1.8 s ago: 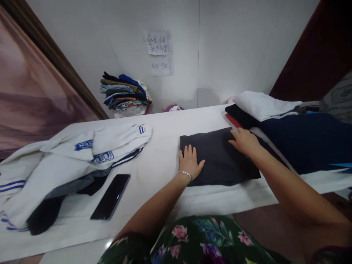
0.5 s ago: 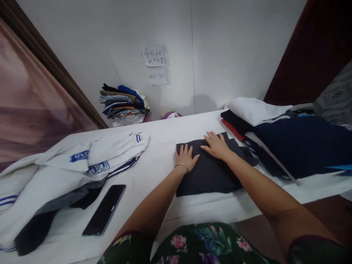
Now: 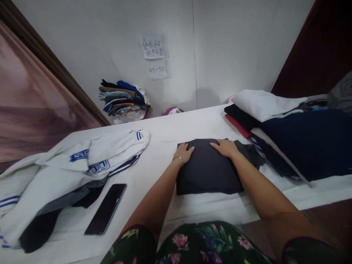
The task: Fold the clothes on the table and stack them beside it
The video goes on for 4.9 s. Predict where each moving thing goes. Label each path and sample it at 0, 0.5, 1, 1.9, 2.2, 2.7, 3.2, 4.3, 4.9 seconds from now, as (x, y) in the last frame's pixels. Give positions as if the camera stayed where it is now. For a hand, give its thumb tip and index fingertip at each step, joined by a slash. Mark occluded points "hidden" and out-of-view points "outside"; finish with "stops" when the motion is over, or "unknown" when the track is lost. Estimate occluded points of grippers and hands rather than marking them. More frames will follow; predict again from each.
dark gray folded sweatshirt: (211, 165) (213, 166) (207, 164) (185, 166) (185, 166) (187, 165) (181, 167) (185, 165) (185, 165)
left hand: (194, 147)/(188, 145) (185, 151)/(176, 152) (182, 151)/(175, 145) (162, 184)/(157, 181) (160, 187)/(159, 181) (151, 188)/(153, 188) (151, 183)/(155, 183) (174, 163)/(170, 153) unknown
right hand: (211, 143)/(216, 144) (228, 146)/(230, 142) (235, 148)/(239, 144) (220, 176)/(224, 162) (217, 179)/(223, 163) (216, 178)/(217, 168) (199, 176)/(196, 163) (189, 144)/(196, 142) (187, 150)/(192, 141)

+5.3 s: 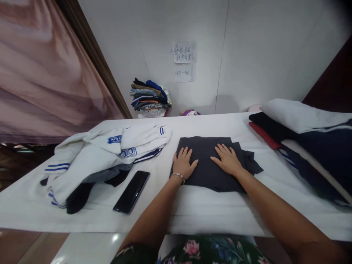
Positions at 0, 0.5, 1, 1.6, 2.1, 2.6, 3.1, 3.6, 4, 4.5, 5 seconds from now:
dark gray folded sweatshirt: (211, 163) (211, 163) (212, 161) (207, 168) (204, 166) (204, 166) (204, 167) (203, 166) (201, 167) (206, 169) (208, 171)
left hand: (197, 160)/(193, 150) (187, 156)/(180, 149) (185, 151)/(181, 154) (179, 158)/(174, 161) (179, 158)/(174, 161) (177, 155)/(176, 161) (180, 159)/(177, 160) (178, 156)/(181, 162) (180, 160)/(182, 163) (180, 162)/(182, 165) (182, 164)/(182, 163)
right hand: (211, 157)/(214, 147) (218, 167)/(219, 154) (231, 163)/(233, 154) (240, 160)/(241, 150) (221, 152)/(226, 153) (227, 154)/(230, 154) (207, 151)/(209, 141) (208, 151)/(211, 144) (208, 150)/(212, 143) (236, 152)/(236, 146) (232, 161)/(235, 157)

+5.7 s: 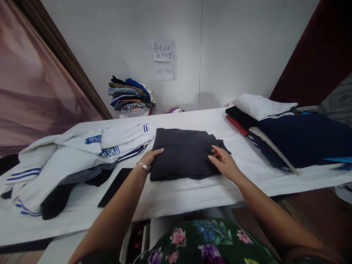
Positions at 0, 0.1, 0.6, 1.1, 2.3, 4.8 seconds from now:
dark gray folded sweatshirt: (185, 153) (186, 147) (230, 121) (200, 158) (197, 156) (309, 126)
left hand: (166, 150)/(165, 150) (169, 139)/(168, 137) (213, 133)/(234, 119) (183, 175)/(194, 174) (181, 170)/(194, 164) (292, 122)/(275, 126)
right hand: (211, 154)/(211, 145) (208, 156)/(210, 146) (227, 126)/(218, 121) (227, 155)/(227, 154) (226, 154)/(223, 148) outside

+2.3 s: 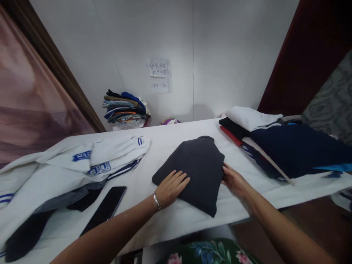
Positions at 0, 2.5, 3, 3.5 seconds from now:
dark gray folded sweatshirt: (194, 170) (297, 136) stops
left hand: (178, 186)/(191, 179) (282, 133)/(267, 137) (285, 129)/(268, 133) (290, 132)/(268, 135)
right hand: (223, 167)/(220, 160) outside/(351, 134) (342, 135)/outside (343, 135)/outside

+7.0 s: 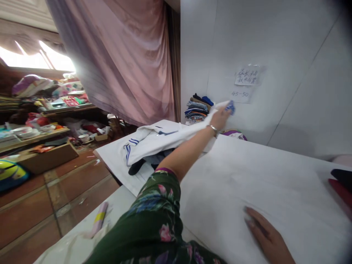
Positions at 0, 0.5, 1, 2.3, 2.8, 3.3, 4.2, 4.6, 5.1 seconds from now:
white and denim varsity jacket: (168, 137) (199, 163) (237, 194) (228, 189) (221, 180) (244, 191) (248, 204) (242, 212) (240, 206)

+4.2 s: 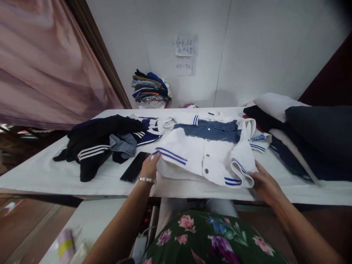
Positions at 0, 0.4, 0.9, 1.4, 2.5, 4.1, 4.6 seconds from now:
white and denim varsity jacket: (206, 148) (203, 153) (202, 151) (201, 154) (196, 151) hidden (199, 152)
right hand: (245, 172)/(248, 158) (241, 180)/(243, 164) (245, 183)/(237, 171) (222, 162)/(218, 154) (214, 156)/(213, 148) unknown

